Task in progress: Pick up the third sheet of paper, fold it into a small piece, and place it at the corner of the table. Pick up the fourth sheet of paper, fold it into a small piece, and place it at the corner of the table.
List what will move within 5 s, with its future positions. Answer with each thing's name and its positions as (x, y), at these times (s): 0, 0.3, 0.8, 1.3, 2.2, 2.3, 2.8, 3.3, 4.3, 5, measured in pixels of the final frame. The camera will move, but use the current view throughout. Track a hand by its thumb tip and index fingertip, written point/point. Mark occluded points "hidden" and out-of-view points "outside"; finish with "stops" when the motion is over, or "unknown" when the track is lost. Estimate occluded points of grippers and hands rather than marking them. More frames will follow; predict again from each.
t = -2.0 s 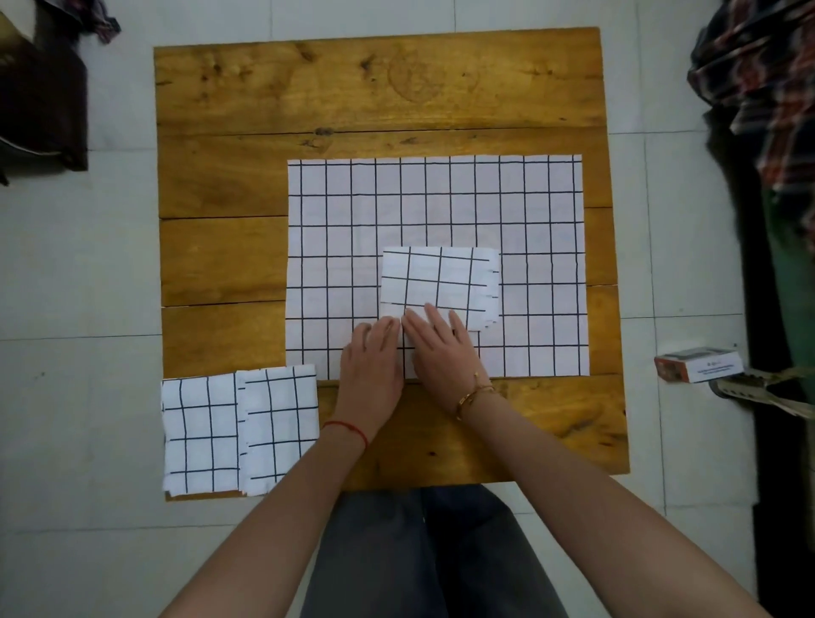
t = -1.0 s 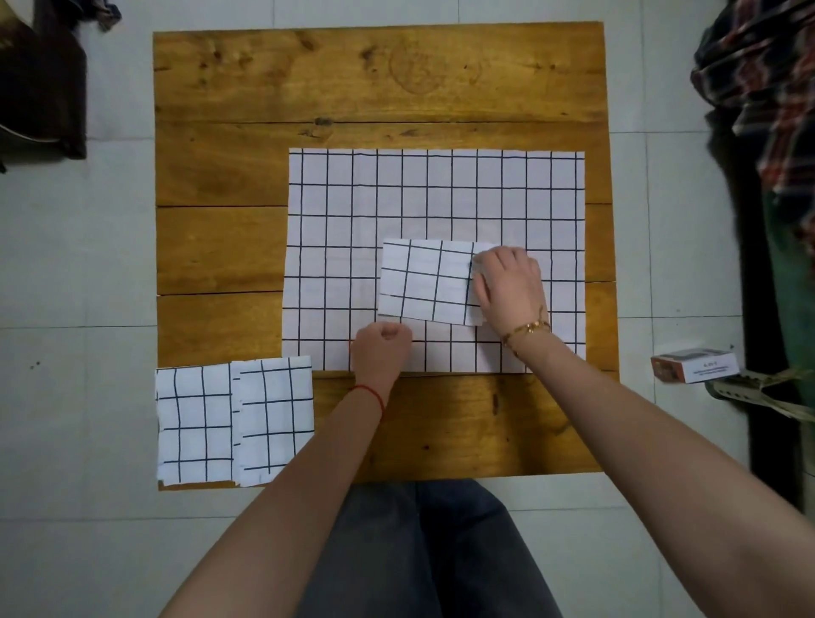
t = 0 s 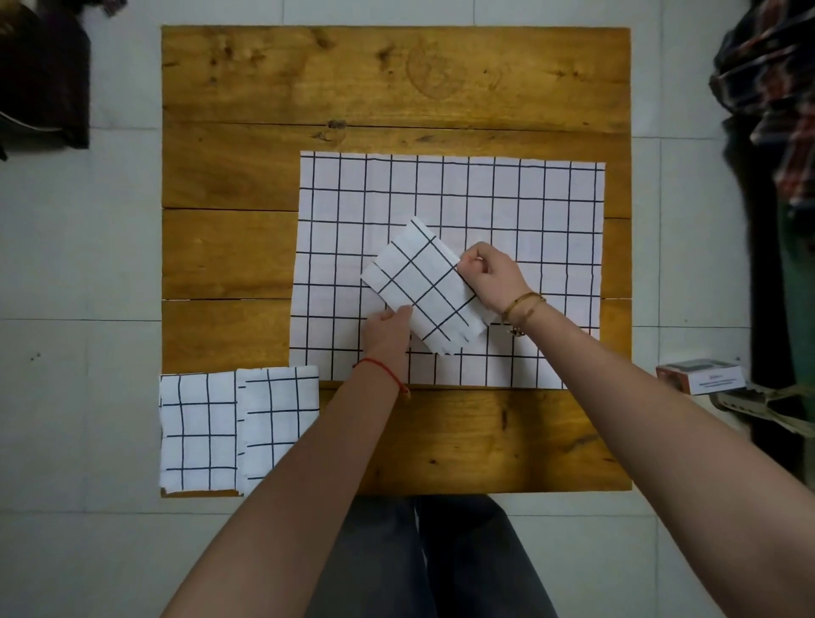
small folded white grid paper: (427, 287) (423, 301) (379, 399) (358, 447) stops
large white grid paper sheet: (448, 269) (448, 269) (448, 269) (448, 269) (448, 273) (449, 262) (456, 181) (467, 168) (458, 148) (490, 118)
left hand: (410, 309)/(409, 318) (398, 310)/(405, 316) (347, 393)/(341, 408) (329, 443)/(324, 421) (331, 391)/(336, 360) (338, 379)/(342, 347) (374, 335)/(380, 301) (393, 318)/(417, 285) (400, 242)/(393, 246) outside
right hand: (464, 263)/(462, 270) (461, 284)/(458, 289) (422, 389)/(428, 398) (400, 429)/(407, 439) (437, 387)/(441, 351) (442, 376)/(446, 340) (483, 285)/(484, 253) (426, 316)/(437, 294) (432, 249)/(432, 247) outside

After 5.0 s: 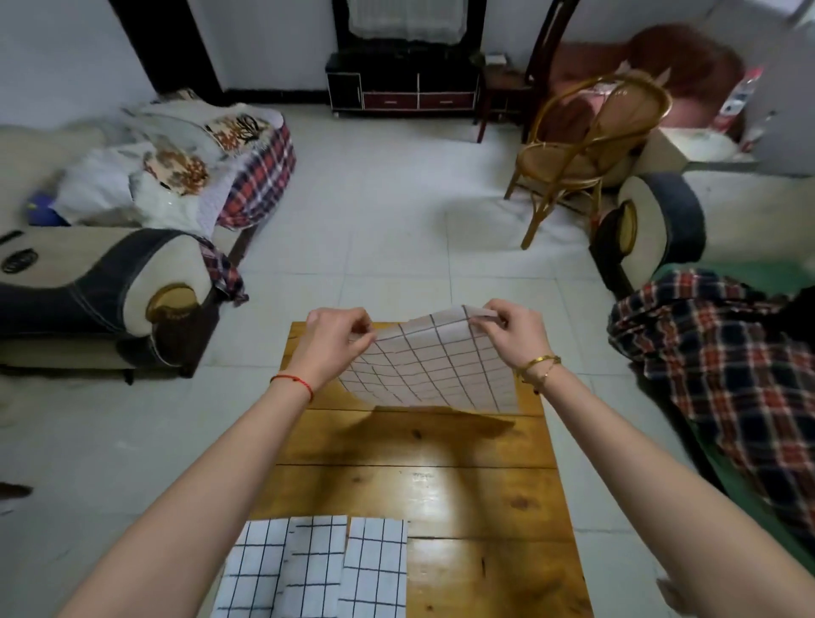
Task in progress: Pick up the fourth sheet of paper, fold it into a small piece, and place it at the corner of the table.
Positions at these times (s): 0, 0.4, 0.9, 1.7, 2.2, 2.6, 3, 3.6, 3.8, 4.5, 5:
large white grid paper sheet: (433, 363) (461, 343) (535, 354) (482, 372) (455, 372) (438, 372) (424, 401) (417, 401) (416, 398) (416, 432) (413, 440)
left hand: (377, 333)/(370, 334) (367, 297)/(369, 293) (457, 316)/(444, 304) (379, 298)/(374, 287) (366, 299)/(366, 290) (366, 286)/(373, 278) (369, 305)/(367, 303) (354, 335)/(359, 331) (354, 343)/(359, 337) (353, 461)/(362, 459) (363, 454)/(364, 453)
right hand: (474, 317)/(482, 329) (529, 276)/(545, 299) (572, 251)/(575, 269) (615, 272)/(621, 290) (598, 288)/(595, 301) (544, 281)/(544, 294) (511, 307)/(510, 312) (504, 339)/(499, 345) (506, 349)/(500, 355) (492, 453)/(484, 457) (484, 432)/(485, 436)

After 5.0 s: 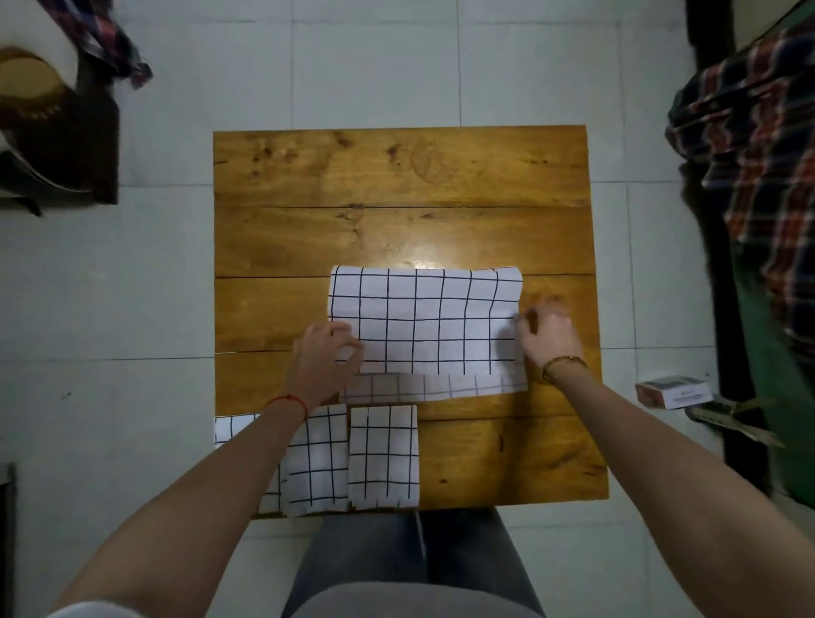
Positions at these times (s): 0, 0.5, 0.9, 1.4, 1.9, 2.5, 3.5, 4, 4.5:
large white grid paper sheet: (427, 329) (424, 322) (423, 321) (422, 323) (424, 323) (438, 330) (429, 302) stops
left hand: (360, 351)/(360, 348) (337, 253)/(336, 274) (338, 250)/(331, 281) (338, 255)/(331, 273) (326, 268)/(324, 282) (353, 331)/(331, 304) (369, 289)/(358, 243) (368, 291)/(359, 242) (351, 302)/(325, 295)
right hand: (525, 318)/(525, 320) (511, 263)/(520, 279) (506, 264)/(510, 272) (503, 264)/(503, 268) (511, 265)/(513, 271) (500, 279)/(512, 253) (370, 274)/(369, 242) (491, 266)/(508, 240) (457, 289)/(461, 258)

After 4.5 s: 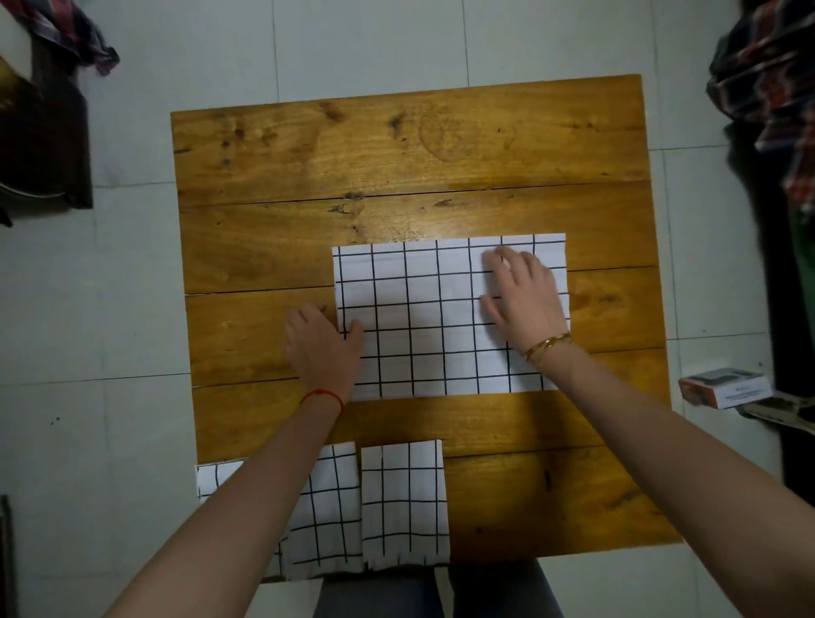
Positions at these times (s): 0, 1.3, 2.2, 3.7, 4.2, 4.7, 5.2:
left hand: (355, 318)/(322, 311) (488, 317)/(456, 260) (403, 311)/(403, 256) (402, 379)/(398, 332) (401, 434)/(396, 401) (400, 335)/(388, 324) (404, 324)/(392, 309)
right hand: (487, 296)/(491, 255) (489, 310)/(485, 305) (452, 281)/(445, 243) (453, 298)/(439, 255) (453, 298)/(436, 260) (528, 311)/(533, 309) (497, 314)/(513, 319)

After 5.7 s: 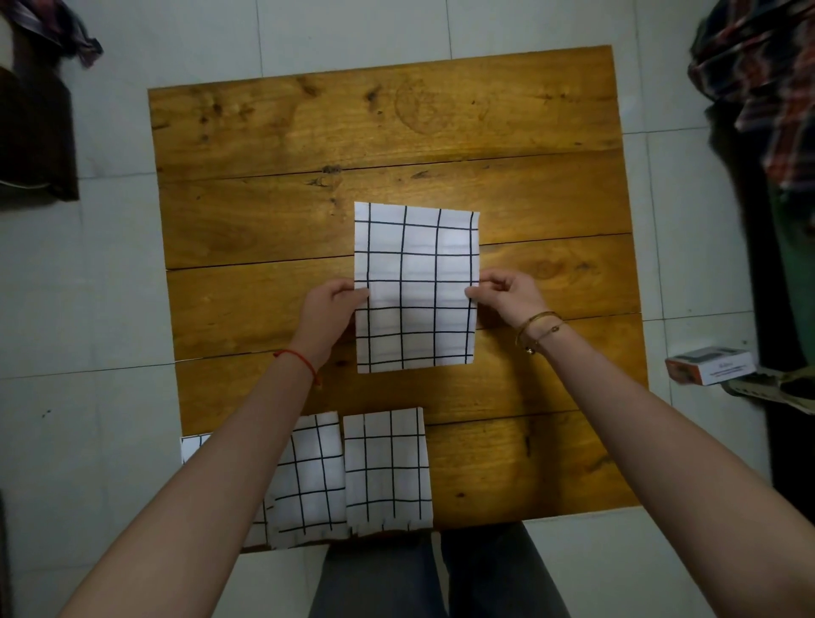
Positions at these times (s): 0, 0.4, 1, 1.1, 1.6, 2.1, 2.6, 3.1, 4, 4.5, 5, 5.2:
large white grid paper sheet: (416, 288) (431, 299) (431, 312) (430, 313) (426, 311) (426, 311) (426, 311) (426, 311) (417, 313) (445, 354) (465, 452) (468, 466)
left hand: (367, 289)/(367, 293) (367, 297)/(374, 289) (365, 304)/(376, 286) (377, 319)/(377, 290) (381, 344)/(377, 293) (378, 344)/(371, 299) (378, 396)/(376, 354) (377, 367)/(362, 354) (366, 329)/(357, 327) (410, 357)/(408, 355) (435, 459)/(428, 442) (437, 474)/(428, 449)
right hand: (466, 293)/(473, 288) (487, 283)/(482, 268) (493, 279)/(474, 273) (479, 282)/(470, 268) (410, 329)/(404, 290) (453, 318)/(452, 281) (430, 381)/(427, 346) (470, 324)/(470, 319) (441, 287)/(442, 284) (478, 348)/(486, 347) (505, 444)/(508, 448) (507, 463)/(512, 465)

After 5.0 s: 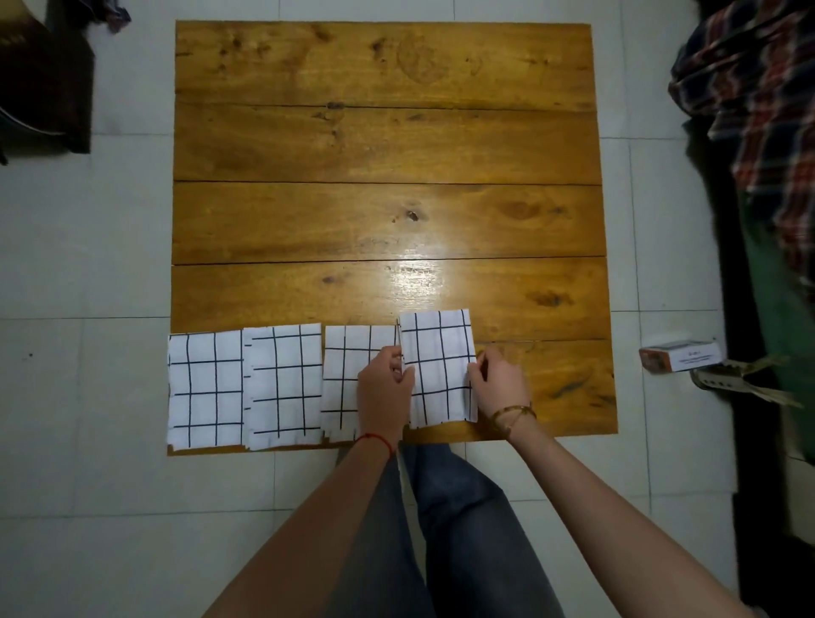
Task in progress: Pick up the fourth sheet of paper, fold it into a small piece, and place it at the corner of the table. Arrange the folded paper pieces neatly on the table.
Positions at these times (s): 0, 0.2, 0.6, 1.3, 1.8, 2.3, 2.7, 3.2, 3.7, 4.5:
small folded white grid paper: (357, 382) (357, 382) (357, 382) (357, 382) (357, 382) (357, 382) (357, 382) (357, 382) (357, 382) (354, 362)
large white grid paper sheet: (438, 367) (440, 383) (435, 385) (440, 383) (387, 341) (235, 274) (195, 271) stops
left hand: (409, 366)/(404, 351) (410, 381)/(404, 361) (401, 389)/(397, 363) (401, 381)/(397, 371) (358, 343)/(355, 357) (193, 291)/(193, 280) (150, 292)/(151, 274) (152, 300)/(145, 275) (280, 364)/(281, 349) (316, 372)/(315, 370)
right hand: (476, 361)/(479, 367) (476, 380)/(481, 385) (477, 387)/(480, 388) (470, 381)/(472, 391) (420, 333)/(418, 341) (278, 273)/(276, 276) (228, 267)/(239, 260) (257, 271)/(267, 271) (407, 344)/(409, 349) (395, 365)/(394, 364)

